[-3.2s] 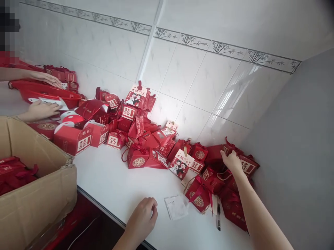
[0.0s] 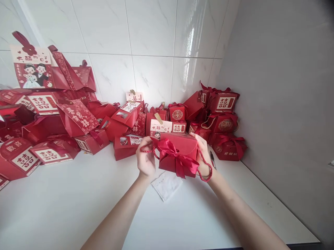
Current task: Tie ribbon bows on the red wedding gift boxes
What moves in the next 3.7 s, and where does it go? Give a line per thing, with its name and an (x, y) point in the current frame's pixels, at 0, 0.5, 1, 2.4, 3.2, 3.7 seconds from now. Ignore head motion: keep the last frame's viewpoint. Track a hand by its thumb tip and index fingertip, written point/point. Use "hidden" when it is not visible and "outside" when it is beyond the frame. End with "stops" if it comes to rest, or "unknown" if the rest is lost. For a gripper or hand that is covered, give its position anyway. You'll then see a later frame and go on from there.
red gift box with bow and red rope handle: (178, 154) (177, 153) (176, 152) hidden (166, 149) (168, 146)
left hand: (149, 146)/(156, 141) (147, 138)/(149, 138) (158, 137)/(157, 143) (147, 140)/(153, 142) (151, 142)/(149, 142) (153, 143)/(153, 146)

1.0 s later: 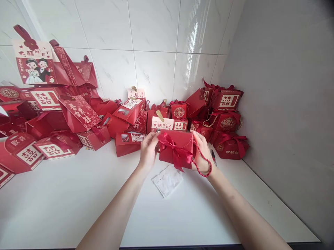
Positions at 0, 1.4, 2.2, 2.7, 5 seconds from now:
red gift box with bow and red rope handle: (176, 149) hidden (167, 145) (169, 143) (259, 193)
left hand: (158, 133)/(158, 140) (148, 137)/(154, 139) (152, 139)/(150, 139) (154, 140)/(154, 143) (159, 143)/(163, 148)

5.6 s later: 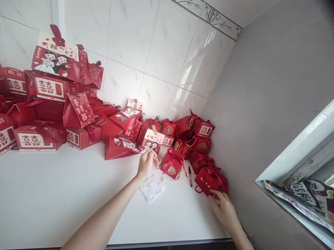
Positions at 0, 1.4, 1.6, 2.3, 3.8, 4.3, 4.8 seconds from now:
red gift box with bow and gold emblem: (172, 165) (172, 165) (172, 164) (213, 153) (208, 155) stops
red gift box with window and white card: (121, 147) (121, 147) (121, 147) (121, 147) (121, 148) (116, 142) (149, 142)
right hand: (211, 195)/(209, 190) (189, 161)/(188, 158) (178, 168)/(186, 153) (214, 152)/(226, 144) (138, 149)/(135, 149) (131, 144)/(130, 144) (167, 134)/(163, 135)

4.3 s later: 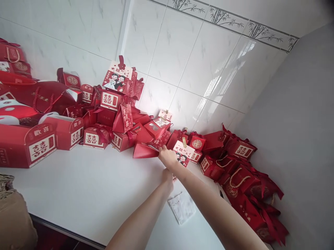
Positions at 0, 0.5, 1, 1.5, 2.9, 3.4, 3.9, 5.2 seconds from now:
red gift box with window and white card: (149, 148) (184, 154) (174, 153) (159, 149) (162, 144) stops
left hand: (172, 162)/(174, 164) (158, 160)/(170, 159) (163, 155)/(157, 153) (158, 160)/(150, 157) (178, 171)/(180, 170) (177, 178)/(181, 177) (177, 178)/(181, 176) (183, 179)/(184, 183)
right hand: (162, 153)/(161, 152) (204, 150)/(200, 149) (181, 155)/(181, 143) (163, 161)/(162, 147) unknown

